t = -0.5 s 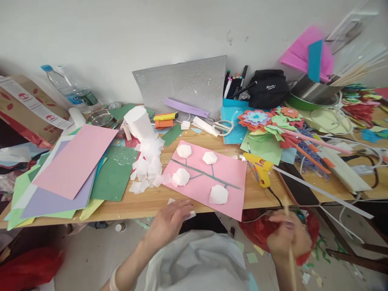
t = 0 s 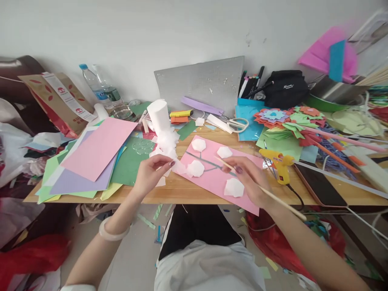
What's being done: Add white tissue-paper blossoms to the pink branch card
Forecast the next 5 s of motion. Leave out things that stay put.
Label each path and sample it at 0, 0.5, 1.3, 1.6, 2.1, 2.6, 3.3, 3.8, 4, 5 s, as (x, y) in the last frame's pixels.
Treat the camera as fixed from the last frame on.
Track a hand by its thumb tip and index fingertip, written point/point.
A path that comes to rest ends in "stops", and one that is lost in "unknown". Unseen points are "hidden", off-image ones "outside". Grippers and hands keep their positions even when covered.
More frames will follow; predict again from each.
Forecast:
wooden stick: (262, 188) (219, 150) (224, 154) (224, 155) (230, 153) (230, 166) (222, 171) (221, 170) stops
white tissue square: (178, 167) (202, 146) (201, 143) (201, 143) (199, 143) (197, 152) (199, 156) hidden hidden hidden
left hand: (172, 163)/(171, 163) (202, 143)/(200, 141) (201, 146)/(198, 140) (201, 149)/(198, 140) (198, 145)/(195, 139) (196, 148)/(199, 144) (197, 150)/(200, 144) (196, 150)/(200, 145) (195, 152)/(195, 146) (194, 157)/(188, 150)
right hand: (234, 169)/(222, 162) (205, 148)/(202, 144) (207, 150)/(210, 149) (205, 149)/(211, 149) (217, 139)/(207, 146) (215, 156)/(210, 161) (208, 160)/(206, 164) (206, 159)/(206, 163) (206, 160)/(206, 164) (211, 158)/(209, 163)

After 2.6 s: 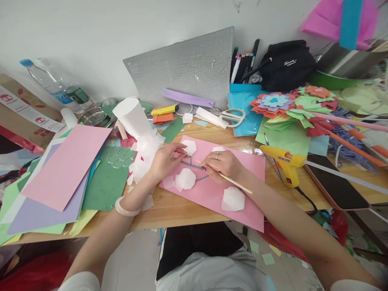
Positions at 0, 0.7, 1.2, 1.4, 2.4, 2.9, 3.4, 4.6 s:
wooden stick: (226, 177) (217, 180) (216, 179) (216, 179) (215, 179) (226, 180) (224, 181) (209, 178)
left hand: (184, 155)/(186, 149) (185, 156)/(189, 148) (184, 155)/(189, 148) (184, 159)/(183, 152) (184, 164)/(176, 156) (151, 183)/(148, 186) (161, 178)/(160, 182) (180, 166)/(171, 159)
right hand: (207, 165)/(202, 171) (200, 168)/(198, 172) (197, 167)/(198, 171) (197, 168)/(198, 172) (202, 167)/(201, 172) (212, 166)/(198, 172) (211, 169)/(197, 176) (195, 166)/(194, 170)

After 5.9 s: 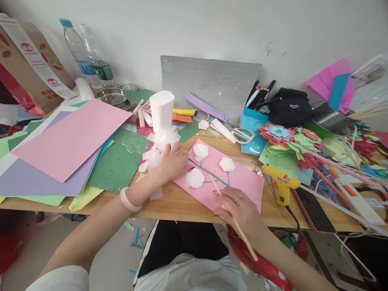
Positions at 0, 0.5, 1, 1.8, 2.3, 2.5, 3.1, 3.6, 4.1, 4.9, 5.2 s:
pink branch card: (218, 182) (220, 173) (220, 173) (221, 174) (221, 174) (221, 174) (221, 174) (221, 174) (221, 174) (219, 176) (218, 179)
wooden stick: (234, 220) (240, 216) (239, 212) (215, 203) (216, 215) (229, 200) (208, 182) (203, 184) (199, 181) (217, 196) (236, 213)
white tissue square: hidden hidden (191, 180) (187, 181) (182, 159) (189, 159) (191, 160) hidden hidden hidden hidden
white tissue square: hidden hidden hidden hidden (183, 197) (183, 197) (183, 197) (180, 200) (180, 192) (182, 206) (188, 217)
left hand: (190, 166)/(186, 161) (188, 170)/(179, 173) (190, 176)/(186, 180) (180, 178)/(179, 178) (177, 159)/(177, 156) (181, 158)/(184, 158) (184, 159)/(184, 160) (181, 194)/(179, 201) (181, 187)/(179, 195) (176, 199)/(189, 195) (179, 207)/(189, 200)
right hand: (215, 207)/(214, 199) (227, 200)/(225, 201) (228, 203)/(221, 198) (205, 201)/(197, 196) (206, 207)/(196, 200) (229, 193)/(207, 189) (200, 169)/(195, 175) (196, 173)/(195, 178) (193, 170)/(194, 175) (210, 189)/(205, 182) (228, 207)/(224, 197)

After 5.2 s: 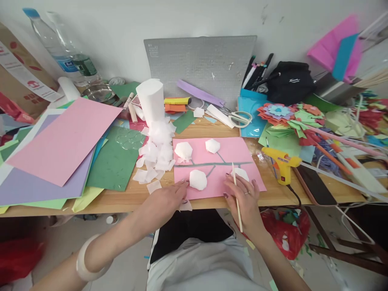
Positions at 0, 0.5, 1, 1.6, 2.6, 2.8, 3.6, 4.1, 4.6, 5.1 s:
pink branch card: (217, 167) (213, 169) (214, 164) (222, 155) stops
wooden stick: (237, 197) (261, 193) (268, 193) (279, 227) (223, 204) (223, 203) (218, 197) (239, 212) (225, 204) (231, 197)
white tissue square: (186, 206) (200, 225) (217, 222) (212, 197) (215, 182) (213, 181) (210, 174) hidden hidden hidden
white tissue square: (154, 187) (154, 187) (154, 187) (154, 187) (154, 187) (154, 187) (154, 187) (154, 187) (154, 187) (157, 202)
left hand: (180, 197)/(189, 189) (185, 208)/(192, 196) (195, 209)/(201, 196) (192, 185)/(194, 186) (200, 194)/(201, 191) (200, 194)/(201, 191) (200, 194)/(200, 188) (185, 193)/(189, 190) (143, 196)/(141, 199) (149, 197)/(146, 196)
right hand: (228, 192)/(224, 183) (243, 195)/(246, 180) (251, 190)/(253, 179) (279, 210)/(254, 211) (217, 190)/(210, 196) (217, 189)/(210, 193) (212, 183)/(209, 191) (235, 197)/(221, 200) (219, 191)/(209, 196) (226, 185)/(217, 188)

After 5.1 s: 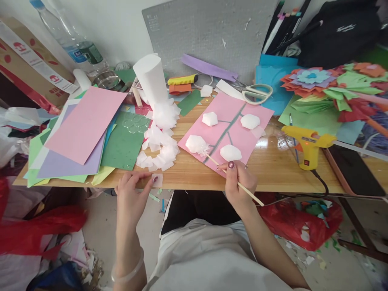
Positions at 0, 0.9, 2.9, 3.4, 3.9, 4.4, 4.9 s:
wooden stick: (234, 179) (232, 188) hidden (178, 277) (208, 213) (222, 183) (232, 181)
white tissue square: (157, 180) (201, 154) hidden hidden hidden hidden hidden
white tissue square: hidden hidden hidden (148, 162) (144, 151) (185, 166) (201, 157)
left hand: (153, 177)/(151, 175) (193, 153)/(195, 154) (138, 164)/(139, 159) (143, 157)/(145, 157) (138, 148)/(138, 150) (177, 161)/(179, 163) (190, 156)/(193, 157)
right hand: (229, 167)/(220, 170) (227, 173)/(214, 178) unknown

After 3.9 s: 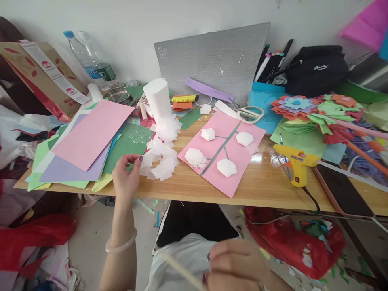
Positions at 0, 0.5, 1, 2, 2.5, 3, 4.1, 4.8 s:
pink branch card: (222, 150) (222, 150) (221, 147) (222, 147) (221, 147) (221, 147) (221, 148) (234, 157)
wooden stick: (203, 223) (218, 195) (227, 193) (223, 200) (220, 197) (213, 193) (245, 198) (279, 216)
white tissue square: (145, 161) (184, 177) (199, 169) (200, 168) (198, 168) (198, 165) hidden hidden
left hand: (141, 158)/(141, 159) (176, 171)/(178, 174) (189, 167)/(192, 169) (193, 165)/(195, 166) (199, 186)/(202, 184) (203, 186)/(201, 188) (154, 171)/(153, 175) (153, 169)/(153, 174)

